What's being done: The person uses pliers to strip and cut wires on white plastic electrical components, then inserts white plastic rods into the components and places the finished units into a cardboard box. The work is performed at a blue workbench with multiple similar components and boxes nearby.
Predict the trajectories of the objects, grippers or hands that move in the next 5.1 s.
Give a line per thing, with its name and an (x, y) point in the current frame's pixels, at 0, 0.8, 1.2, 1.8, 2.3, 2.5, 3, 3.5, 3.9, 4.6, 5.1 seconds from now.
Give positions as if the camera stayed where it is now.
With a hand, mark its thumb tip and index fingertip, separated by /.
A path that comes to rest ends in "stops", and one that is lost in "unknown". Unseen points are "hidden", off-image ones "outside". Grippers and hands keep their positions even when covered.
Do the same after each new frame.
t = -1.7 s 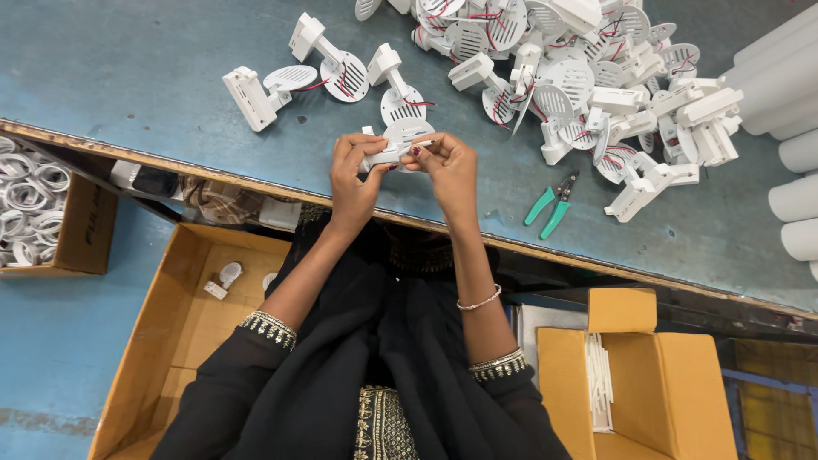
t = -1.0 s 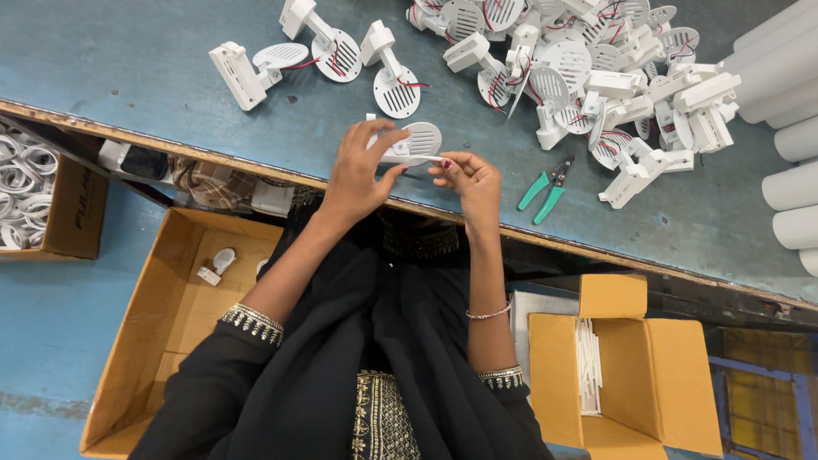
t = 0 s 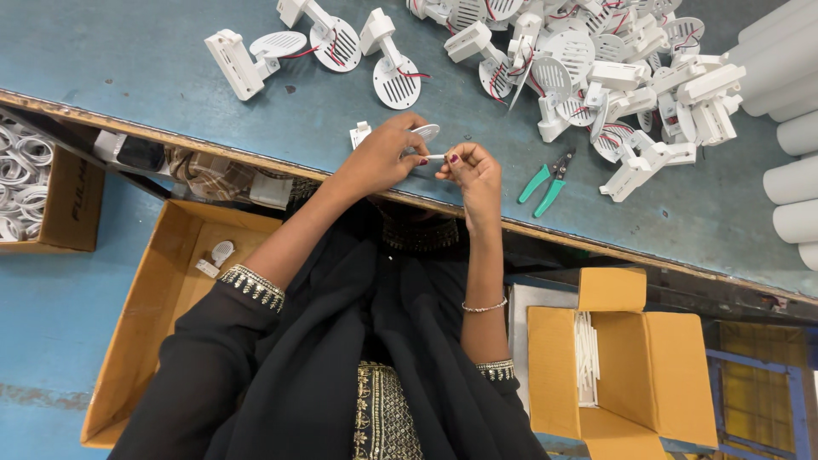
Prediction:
green-handled pliers: (548, 183) (548, 183) (548, 183) (548, 183) (548, 183) (548, 183) (548, 183) (548, 183) (548, 183) (572, 197) (466, 228)
thin white plastic rod: (435, 157) (430, 157) (430, 147) (427, 153) (426, 145) (429, 143) (427, 144) (444, 149) (479, 154) (474, 160) (470, 163)
left hand: (422, 163)/(422, 157) (419, 137)/(425, 133) (417, 131)/(428, 123) (417, 129)/(428, 120) (412, 128)/(423, 117) (410, 128)/(422, 116) (415, 129)/(427, 118) (427, 136)/(436, 122) (472, 161)/(479, 146) (469, 159)/(466, 162) (467, 161)/(462, 162)
right hand: (451, 152)/(449, 154) (421, 156)/(418, 156) (419, 151)/(415, 154) (417, 159)/(416, 152) (419, 151)/(416, 147) (420, 147)/(418, 148) (419, 148)/(416, 147) (462, 137)/(459, 146) (505, 148)/(507, 153) (578, 205)/(563, 185) (452, 236)/(459, 192)

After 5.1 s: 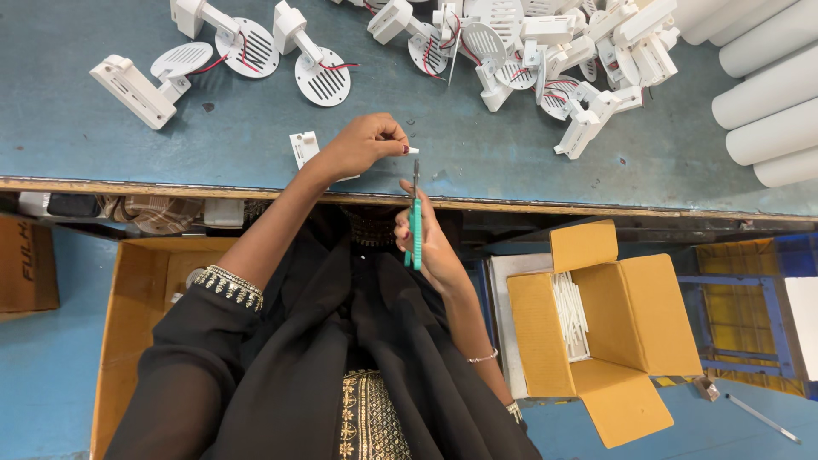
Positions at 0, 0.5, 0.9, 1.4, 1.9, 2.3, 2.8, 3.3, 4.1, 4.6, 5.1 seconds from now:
white plastic fixture with slotted disc: (305, 149) (305, 151) (306, 151) (305, 152) (305, 153) (305, 153) (303, 151) (301, 151) (302, 152) (304, 151) (332, 159)
green-handled pliers: (414, 220) (409, 213) (413, 209) (418, 203) (411, 203) (413, 205) (415, 203) (419, 200) (416, 199) (427, 200) (491, 146)
thin white plastic rod: (409, 151) (408, 148) (408, 150) (408, 149) (408, 148) (410, 148) (407, 146) (405, 144) (405, 141) (404, 145) (376, 137)
left hand: (404, 150)/(401, 152) (403, 149)/(398, 152) (404, 149)/(397, 154) (403, 149)/(395, 154) (401, 146)/(396, 152) (402, 147)/(398, 151) (399, 146)/(396, 150) (400, 145)/(396, 149) (400, 146)/(398, 149) (402, 149)/(401, 153) (378, 103)/(388, 125)
right hand: (399, 232)/(403, 184) (395, 225)/(398, 174) (393, 217)/(402, 166) (428, 186)/(404, 188) (412, 192)/(397, 166) (405, 192)/(389, 182) (398, 212)/(397, 168) (439, 179)/(396, 167) (405, 209)/(401, 163) (417, 194)/(402, 170) (475, 152)/(499, 134)

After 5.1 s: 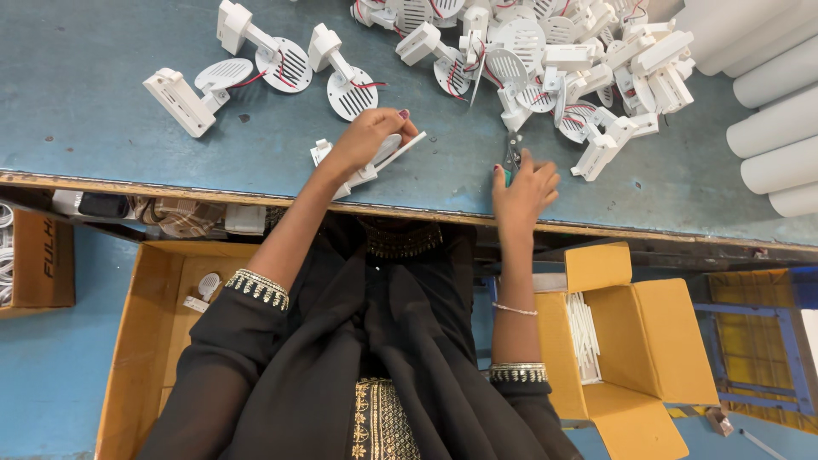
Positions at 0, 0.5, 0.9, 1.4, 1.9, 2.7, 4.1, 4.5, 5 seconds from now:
left hand: (406, 116)/(414, 138) (397, 109)/(406, 129) (401, 106)/(410, 124) (399, 109)/(408, 124) (403, 107)/(408, 126) (402, 112)/(406, 125) (404, 109)/(407, 125) (406, 111)/(407, 126) (405, 116)/(402, 119)
right hand: (497, 168)/(521, 151) (395, 160)/(391, 153) (387, 159)/(384, 162) (388, 156)/(386, 161) (391, 164)/(387, 160) (381, 161)/(380, 170) (393, 162)/(389, 162) (393, 159)/(395, 157) (408, 164)/(408, 155)

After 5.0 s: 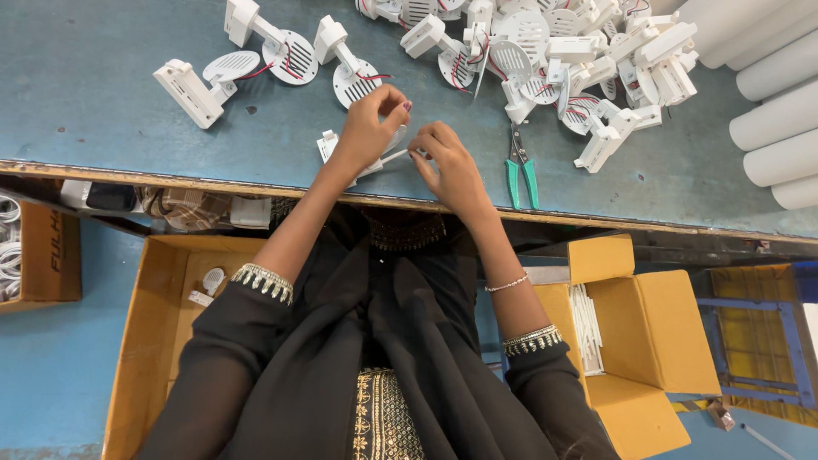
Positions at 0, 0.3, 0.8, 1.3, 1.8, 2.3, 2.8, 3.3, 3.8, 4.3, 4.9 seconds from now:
white plastic fixture with slotted disc: (362, 158) (326, 147) (330, 146) (328, 146) (324, 146) (323, 145) (324, 144) (326, 143) (359, 141) (387, 151) (392, 150)
thin white plastic rod: (395, 155) (400, 158) (402, 157) (402, 155) (392, 162) (394, 159) (393, 159) (389, 158) (384, 154) (402, 167) (409, 164)
left hand: (409, 109)/(407, 112) (400, 168)/(394, 156) (401, 164)/(394, 159) (401, 163)/(393, 157) (395, 167)/(386, 164) (394, 165)/(387, 157) (394, 165)/(384, 161) (392, 165)/(387, 159) (387, 160)/(389, 151) (403, 175)/(402, 168) (406, 173)/(405, 164)
right hand: (412, 157)/(412, 148) (410, 161)/(412, 154) (414, 158)/(416, 153) (412, 156)/(411, 148) (495, 126)/(498, 123) (404, 160)/(403, 152) (406, 157)/(408, 153) (527, 163)/(554, 153) (466, 167)/(471, 152) (521, 174)/(562, 165) (504, 179)/(533, 167)

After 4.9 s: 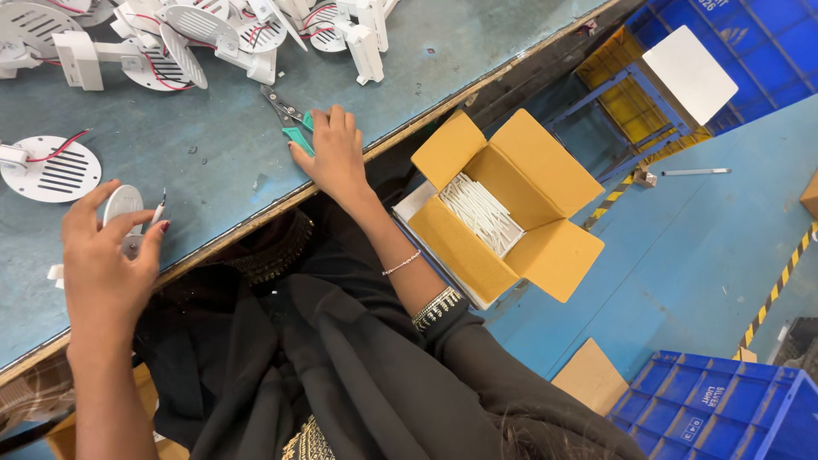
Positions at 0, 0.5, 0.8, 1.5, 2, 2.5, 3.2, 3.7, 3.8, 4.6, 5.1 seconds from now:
white plastic fixture with slotted disc: (118, 220) (121, 227) (114, 230) (116, 236) (58, 281) (36, 282) (37, 289) (28, 280) (28, 276) (84, 273) (90, 268)
green-handled pliers: (291, 121) (291, 121) (291, 121) (291, 121) (291, 121) (294, 120) (261, 235) (235, 237) (234, 235) (279, 273) (275, 271)
thin white plastic rod: (156, 216) (143, 218) (139, 217) (153, 204) (167, 194) (144, 189) (154, 204) (192, 247) (188, 246) (219, 233) (220, 231)
left hand: (162, 228)/(152, 220) (153, 238)/(116, 182) (150, 240)/(116, 189) (148, 252)/(137, 201) (164, 211)/(154, 203) (142, 210)/(140, 196) (150, 221)/(152, 207) (187, 256)/(187, 236) (188, 263)/(184, 241) (211, 238)/(214, 236) (212, 237)/(215, 233)
right hand: (293, 144)/(311, 112) (144, 230)/(131, 223) (134, 222)/(142, 232) (151, 180)/(176, 196) (180, 183)/(188, 176) (292, 147)/(314, 111) (254, 263)/(228, 228) (217, 275)/(204, 219) (220, 272)/(201, 218) (262, 316)/(243, 248) (260, 314)/(239, 245)

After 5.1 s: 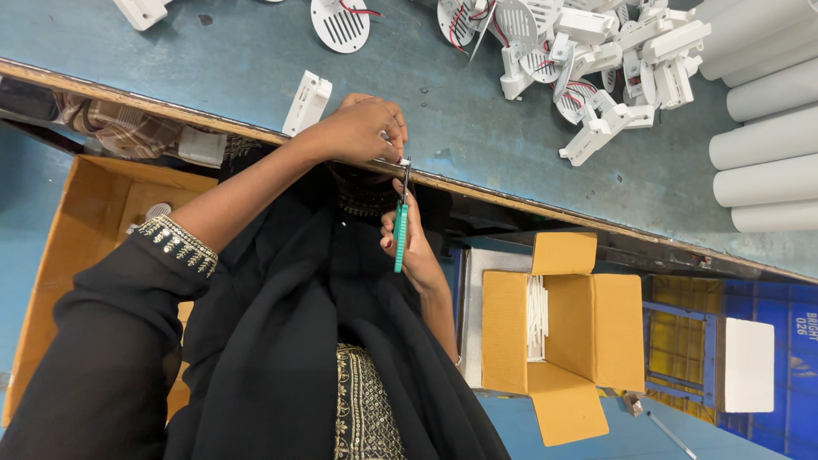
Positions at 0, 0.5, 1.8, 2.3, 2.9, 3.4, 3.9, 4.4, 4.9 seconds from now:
white plastic fixture with slotted disc: (308, 103) (309, 105) (304, 106) (307, 106) (308, 106) (306, 108) (302, 111) (314, 113) (368, 139)
green-handled pliers: (401, 220) (401, 215) (409, 211) (413, 210) (411, 211) (417, 211) (527, 158) (533, 170) (533, 170)
thin white plastic rod: (400, 161) (400, 160) (403, 155) (404, 154) (404, 156) (405, 153) (392, 158) (408, 143) (412, 124)
left hand: (393, 160)/(394, 159) (394, 161)/(395, 158) (394, 158)/(394, 151) (396, 157)/(394, 150) (396, 159)/(396, 151) (396, 156)/(391, 149) (405, 149)/(402, 120) (415, 128)/(404, 125) (400, 79)/(413, 94)
right hand: (379, 240)/(398, 181) (384, 232)/(394, 177) (402, 226)/(398, 176) (406, 211)/(400, 190) (402, 225)/(390, 180) (418, 211)/(407, 187) (514, 162)/(541, 150) (405, 150)/(402, 136) (404, 134)/(401, 134)

